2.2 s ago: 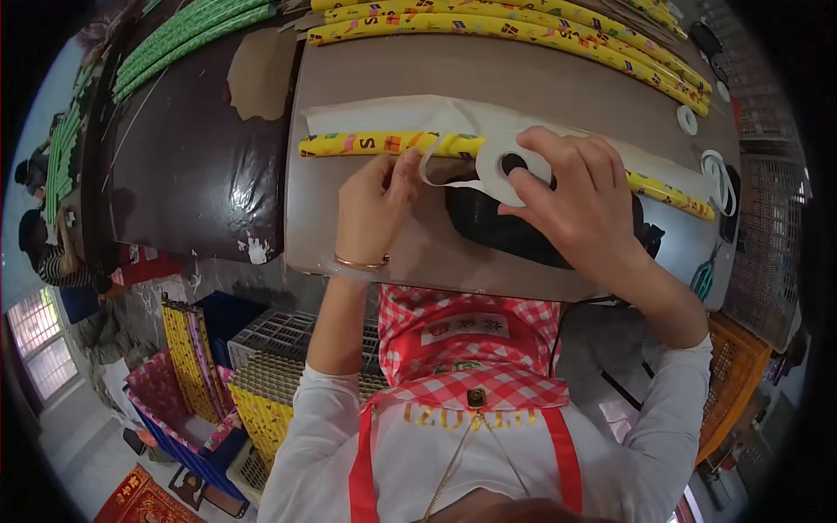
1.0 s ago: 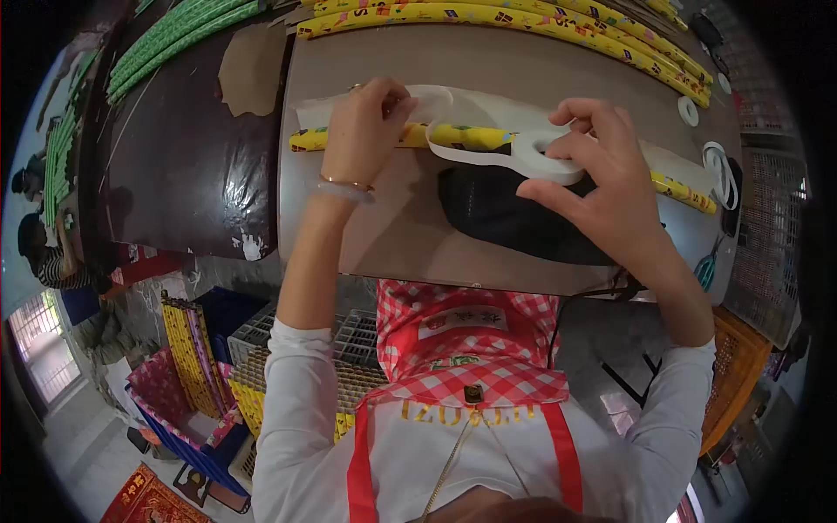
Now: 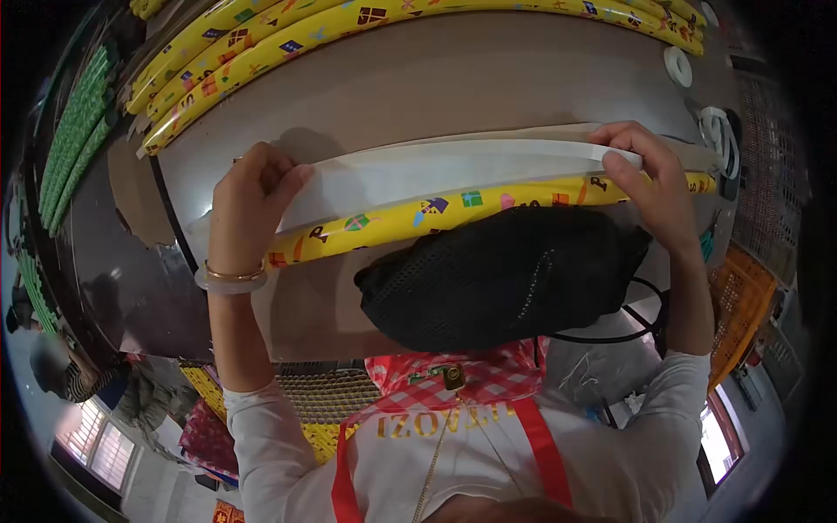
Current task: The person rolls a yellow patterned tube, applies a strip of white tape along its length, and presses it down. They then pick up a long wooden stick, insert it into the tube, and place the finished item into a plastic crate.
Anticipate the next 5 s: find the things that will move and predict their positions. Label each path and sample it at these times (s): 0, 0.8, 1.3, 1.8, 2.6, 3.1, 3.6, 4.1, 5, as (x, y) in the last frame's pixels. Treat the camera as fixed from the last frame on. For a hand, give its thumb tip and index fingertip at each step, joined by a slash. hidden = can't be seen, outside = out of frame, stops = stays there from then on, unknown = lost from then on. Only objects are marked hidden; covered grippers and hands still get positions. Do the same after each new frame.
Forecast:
white tape roll: (617, 157) (611, 140) (602, 138) (595, 135) stops
left hand: (304, 170)/(285, 172) (303, 172)/(282, 173) (302, 173)/(281, 172) (302, 172)/(278, 174) (309, 165)/(400, 84) (315, 173)/(441, 102) (306, 179)/(437, 125) (311, 177)/(444, 130) (353, 139)/(448, 120)
right hand: (606, 158)/(604, 153) (591, 137)/(616, 134) (587, 133)/(614, 136) (584, 131)/(607, 126) (584, 129)/(608, 121) (583, 127)/(604, 114) stops

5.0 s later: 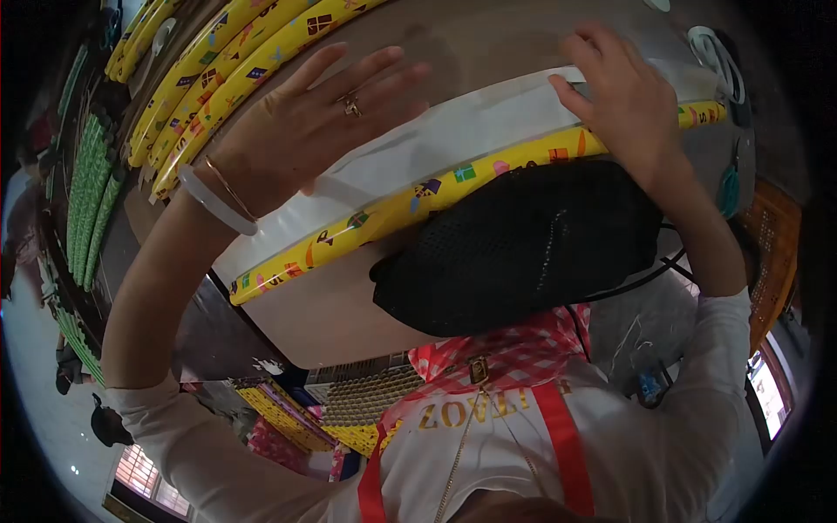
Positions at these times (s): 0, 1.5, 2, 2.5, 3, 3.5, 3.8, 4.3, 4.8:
left hand: (335, 142)/(416, 100) (328, 131)/(447, 116) (301, 205)/(438, 110) (308, 177)/(367, 135) (328, 180)/(372, 145) (295, 207)/(314, 170) (294, 215)/(316, 182) (306, 206)/(321, 178) (363, 160)/(414, 121)

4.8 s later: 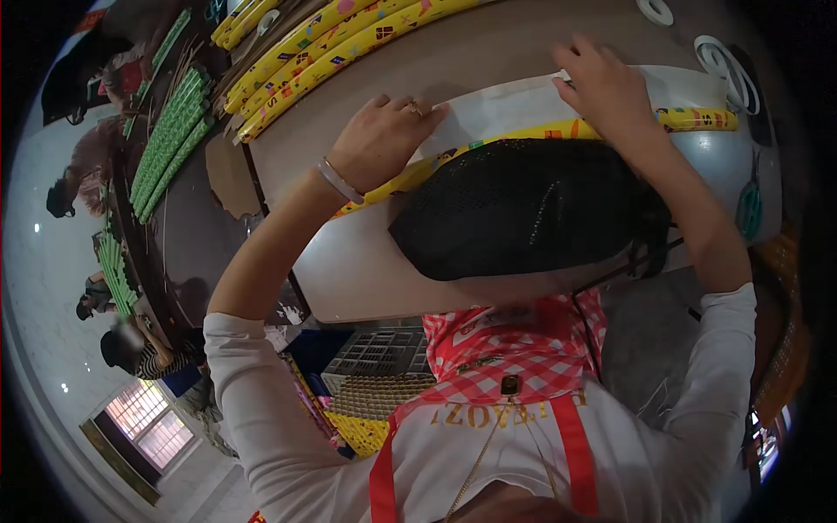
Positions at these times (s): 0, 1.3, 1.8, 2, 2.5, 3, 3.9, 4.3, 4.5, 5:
white tape roll: (564, 77) (563, 85) (559, 88) (559, 87) (578, 89) (633, 87) (677, 77) (663, 72) (660, 71) (655, 72)
left hand: (405, 131)/(445, 107) (449, 119)/(489, 100) (503, 104)/(521, 97) (502, 105)/(519, 99) (499, 110)/(523, 93) (494, 114)/(523, 91) (493, 113)/(514, 90) (493, 112)/(515, 90) (489, 112)/(516, 89) (487, 109)/(508, 91)
right hand: (565, 79)/(568, 58) (562, 87)/(567, 65) (558, 94)/(564, 72) (557, 95)/(562, 71) (575, 99)/(576, 75) (613, 95)/(627, 87) (660, 78)/(673, 75) (644, 73)/(664, 65) (641, 71)/(663, 62) (643, 71)/(659, 55)

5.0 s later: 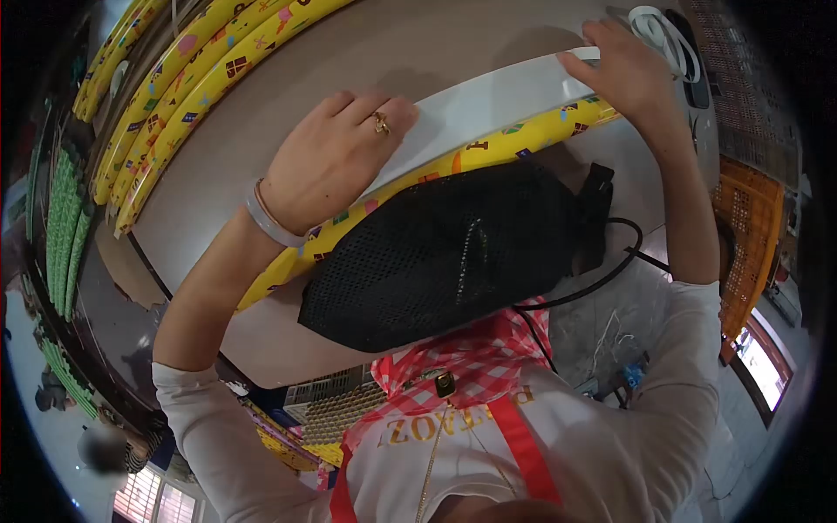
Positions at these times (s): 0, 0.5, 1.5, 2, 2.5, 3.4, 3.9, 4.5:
white tape roll: (586, 55) (603, 64) (621, 65) (635, 42) (642, 40) (652, 36) (655, 41) (666, 53)
left hand: (379, 143)/(402, 114) (422, 105)/(448, 91) (505, 82)/(523, 71) (509, 85)/(534, 66) (500, 84)/(530, 67) (497, 85)/(529, 68) (517, 74)/(538, 68) (554, 60)/(573, 61)
right hand: (572, 55)/(591, 34) (565, 52)/(586, 32) (562, 69)/(580, 44) (605, 78)/(613, 59) unknown

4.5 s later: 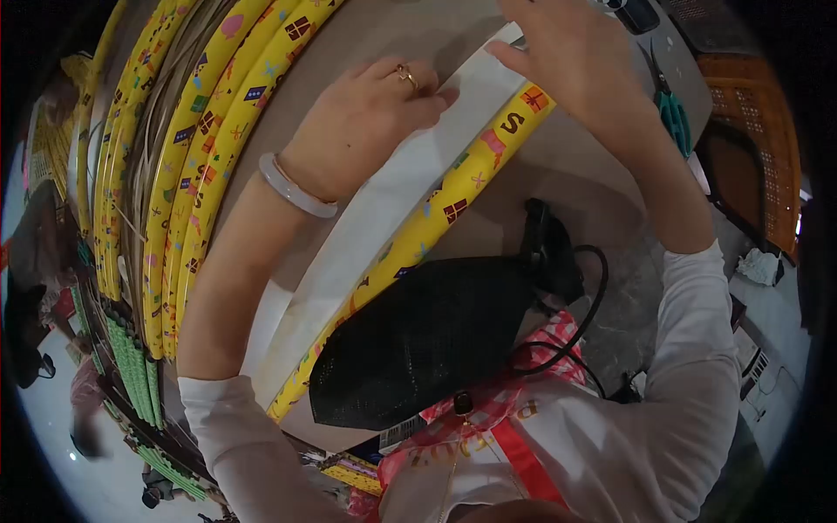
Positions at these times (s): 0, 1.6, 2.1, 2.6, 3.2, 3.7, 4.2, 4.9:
white tape roll: (513, 34) outside stops
teal-handled scissors: (668, 105) (672, 81) (670, 130) (627, 84) (589, 54) stops
left hand: (420, 118)/(442, 102) (432, 101)/(478, 61) (414, 104)/(494, 56) (412, 104)/(491, 60) (414, 104)/(497, 58) (414, 101)/(494, 59) (411, 104)/(490, 57) (407, 109)/(488, 51)
right hand: (494, 51)/(500, 25) (660, 79)/(676, 63) (683, 161)/(678, 125) (642, 133)/(628, 75) (607, 92)/(586, 44) (591, 86)/(578, 46) (591, 83)/(576, 47) (600, 84)/(590, 48)

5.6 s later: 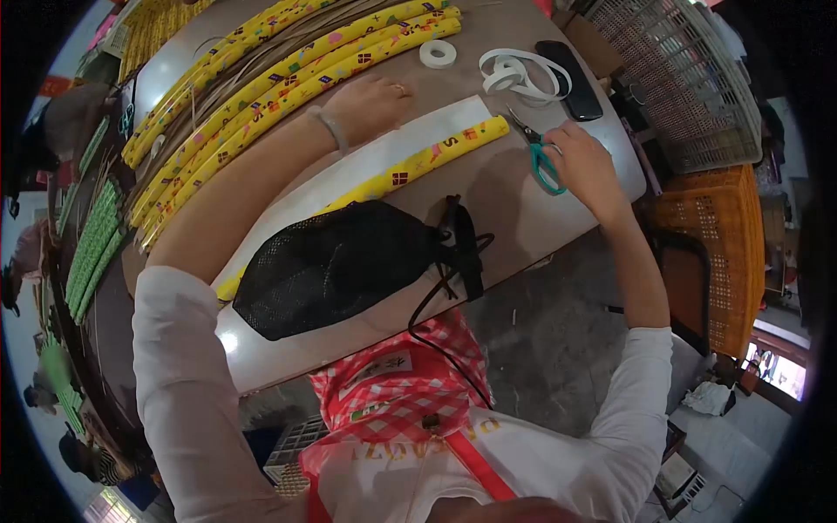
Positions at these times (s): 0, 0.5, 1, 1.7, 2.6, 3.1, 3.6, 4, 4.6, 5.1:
white tape roll: (509, 71) (509, 71) (509, 71) (490, 77) (556, 184) (556, 184) hidden hidden hidden hidden
yellow patterned paper tube: (366, 192) (366, 192) (366, 192) (366, 192) (266, 240) (266, 238) (282, 230) (269, 249) (263, 255) (261, 256)
left hand: (390, 125)/(407, 108) (210, 243)/(208, 231) (176, 311)/(168, 303) (198, 348)/(188, 347) (192, 356)/(180, 355) (169, 307)/(169, 300) (174, 302)/(175, 298) (173, 308)/(171, 299) (173, 310)/(164, 301) (173, 312)/(163, 300)
right hand: (548, 152)/(554, 143) (439, 113)/(443, 108) (414, 128)/(440, 106) (482, 85)/(475, 63) (423, 179)/(395, 153) (443, 167)/(421, 148) (241, 229)/(236, 209) (181, 298)/(176, 286) stops

